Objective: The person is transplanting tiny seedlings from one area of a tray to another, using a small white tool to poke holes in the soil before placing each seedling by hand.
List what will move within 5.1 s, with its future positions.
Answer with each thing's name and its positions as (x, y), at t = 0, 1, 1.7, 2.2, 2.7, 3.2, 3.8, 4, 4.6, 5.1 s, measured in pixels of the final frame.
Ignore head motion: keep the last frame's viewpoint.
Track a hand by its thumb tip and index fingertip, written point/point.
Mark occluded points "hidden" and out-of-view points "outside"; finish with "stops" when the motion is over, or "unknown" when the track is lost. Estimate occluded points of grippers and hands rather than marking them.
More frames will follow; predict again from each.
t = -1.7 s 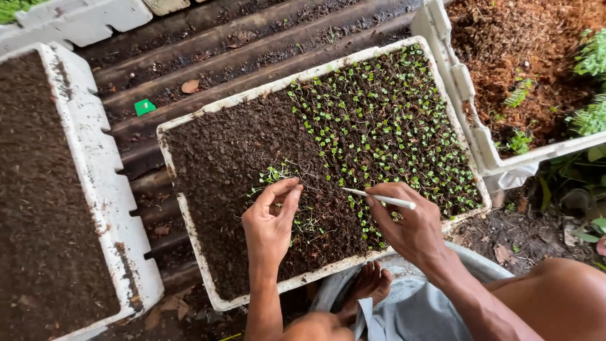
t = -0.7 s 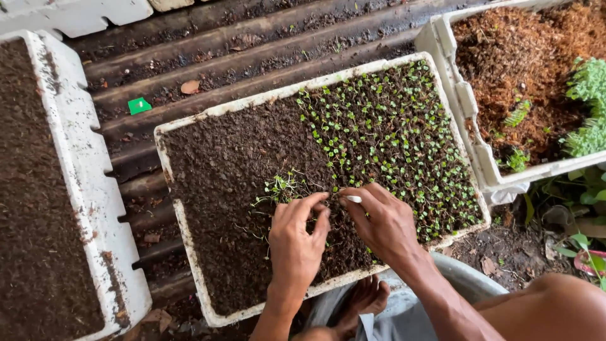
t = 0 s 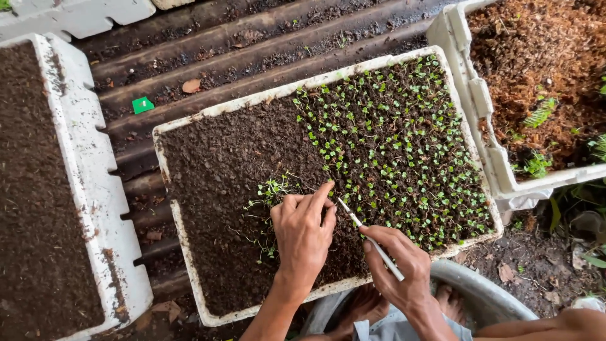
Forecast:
thin white dibber tool: (371, 239) (366, 239) (388, 254) (395, 250) (371, 224) (356, 220) (391, 237) (374, 255) (364, 254) (358, 256)
tiny green seedling: hidden hidden hidden (302, 204) (297, 203) (325, 190) (335, 212) stops
left hand: (334, 208)/(327, 182) (345, 235)/(336, 207) (296, 194)/(296, 177) (297, 212)/(294, 203) (285, 213)/(288, 210) (315, 197)/(317, 191) (334, 214)/(326, 207) (334, 213)/(328, 208) (336, 217)/(330, 204) (335, 234)/(338, 221)
right hand: (367, 246)/(363, 230) (359, 239)/(355, 223) (383, 258)/(377, 240) (388, 257)/(386, 238) (361, 223)/(362, 219) (352, 220)/(349, 218) (377, 237)/(378, 223) (370, 260)/(367, 246) (358, 256)/(356, 243) (349, 252)/(346, 238)

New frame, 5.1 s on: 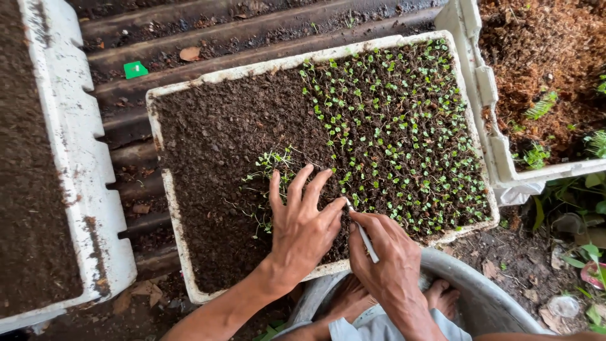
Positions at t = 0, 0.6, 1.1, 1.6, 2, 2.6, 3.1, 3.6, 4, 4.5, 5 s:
thin white dibber tool: (363, 232) (388, 240) (405, 240) (377, 224) (365, 215) (376, 248) (369, 243) (372, 239) (393, 248) (387, 249) (390, 252)
tiny green seedling: hidden hidden (292, 150) (287, 176) (334, 200) (344, 199) (342, 199) (345, 201) hidden hidden hidden
left hand: (337, 211)/(342, 197) (298, 157)/(298, 145) (293, 150)/(290, 140) (285, 180)/(277, 171) (330, 201)/(325, 194) (339, 200)/(336, 197) (340, 202)/(332, 192) (335, 222)/(345, 206) (293, 166)/(295, 155) (283, 165)/(280, 157) (265, 174)/(269, 164)
right hand: (353, 228)/(351, 213) (378, 245)/(373, 224) (390, 235)/(392, 223) (365, 223)/(367, 211) (352, 213)/(352, 201) (368, 252)/(370, 237) (361, 243)/(360, 229) (363, 232)/(358, 222) (382, 249)/(377, 230) (376, 252)/(373, 233) (379, 252)/(374, 237)

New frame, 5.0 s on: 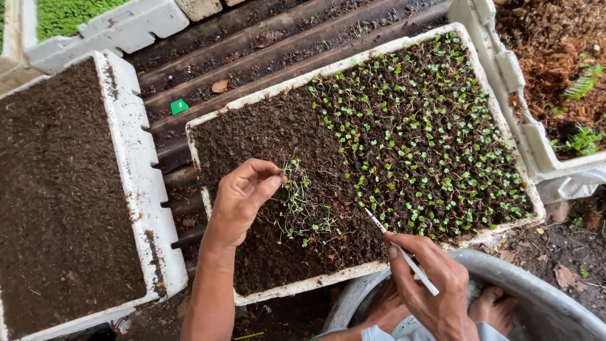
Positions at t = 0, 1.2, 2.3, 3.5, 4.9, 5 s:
thin white dibber tool: (401, 251) (404, 234) (395, 249) (410, 258) (426, 260) (427, 258)
tiny green seedling: (286, 176) (357, 211) (364, 215) (361, 215) hidden hidden
left hand: (277, 184)/(281, 174) (354, 224)/(352, 202) (358, 228)/(357, 218) (301, 191)/(310, 176) (290, 209)/(287, 198) (296, 208)/(293, 201)
right hand: (391, 252)/(385, 236) (388, 232)/(387, 224) (387, 243)/(382, 233) (401, 257)/(395, 243) (413, 260)/(413, 245) (413, 257)/(413, 243)

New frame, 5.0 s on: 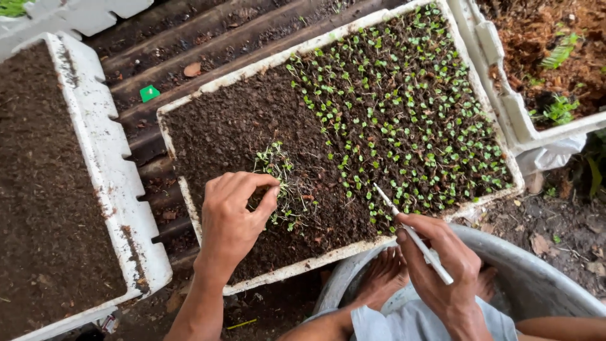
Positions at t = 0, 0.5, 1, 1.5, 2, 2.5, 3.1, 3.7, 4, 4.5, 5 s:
thin white dibber tool: (413, 233) (395, 229) (373, 217) (407, 238) (383, 247) (380, 241) (380, 243) (390, 241) (391, 241) (395, 237) (402, 235)
tiny green seedling: (282, 185) (302, 191) (339, 211) (352, 204) stops
tiny green seedling: hidden hidden hidden hidden hidden hidden hidden hidden (258, 167) (266, 190) (313, 210)
left hand: (279, 192)/(275, 184) (294, 191)/(294, 182) (334, 215)/(326, 205) (350, 206)/(345, 203) (350, 204)/(344, 203) (351, 217)/(344, 208) (347, 222)/(354, 206) (245, 170)/(241, 162) (256, 173)/(250, 166) (264, 193)/(258, 188) (310, 219)/(304, 213)
right hand: (399, 233)/(399, 219) (382, 225)/(380, 217) (364, 213)/(364, 204) (396, 236)/(394, 225) (378, 249)/(376, 236) (373, 238)/(367, 226) (371, 239)/(365, 226) (377, 237)/(369, 227) (377, 238)/(369, 224) (382, 242)/(379, 222) (385, 234)/(386, 222)

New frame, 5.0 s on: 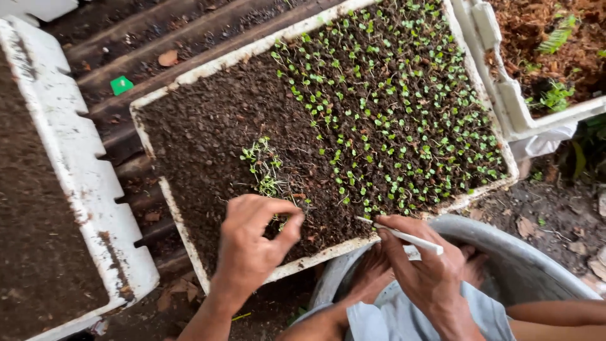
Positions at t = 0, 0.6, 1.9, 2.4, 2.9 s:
thin white dibber tool: (400, 234) (373, 229) (388, 251) stops
tiny green seedling: (306, 210) (335, 219) (352, 213) (351, 211) (354, 221)
left hand: (303, 220)/(297, 213) (332, 223)/(326, 218) (353, 217)/(345, 213) (349, 214)/(345, 212) (353, 230)/(349, 218)
right hand: (382, 233)/(383, 220) (355, 222)/(360, 213) (383, 252)/(377, 240) (382, 250)/(376, 240) (380, 249)/(372, 234)

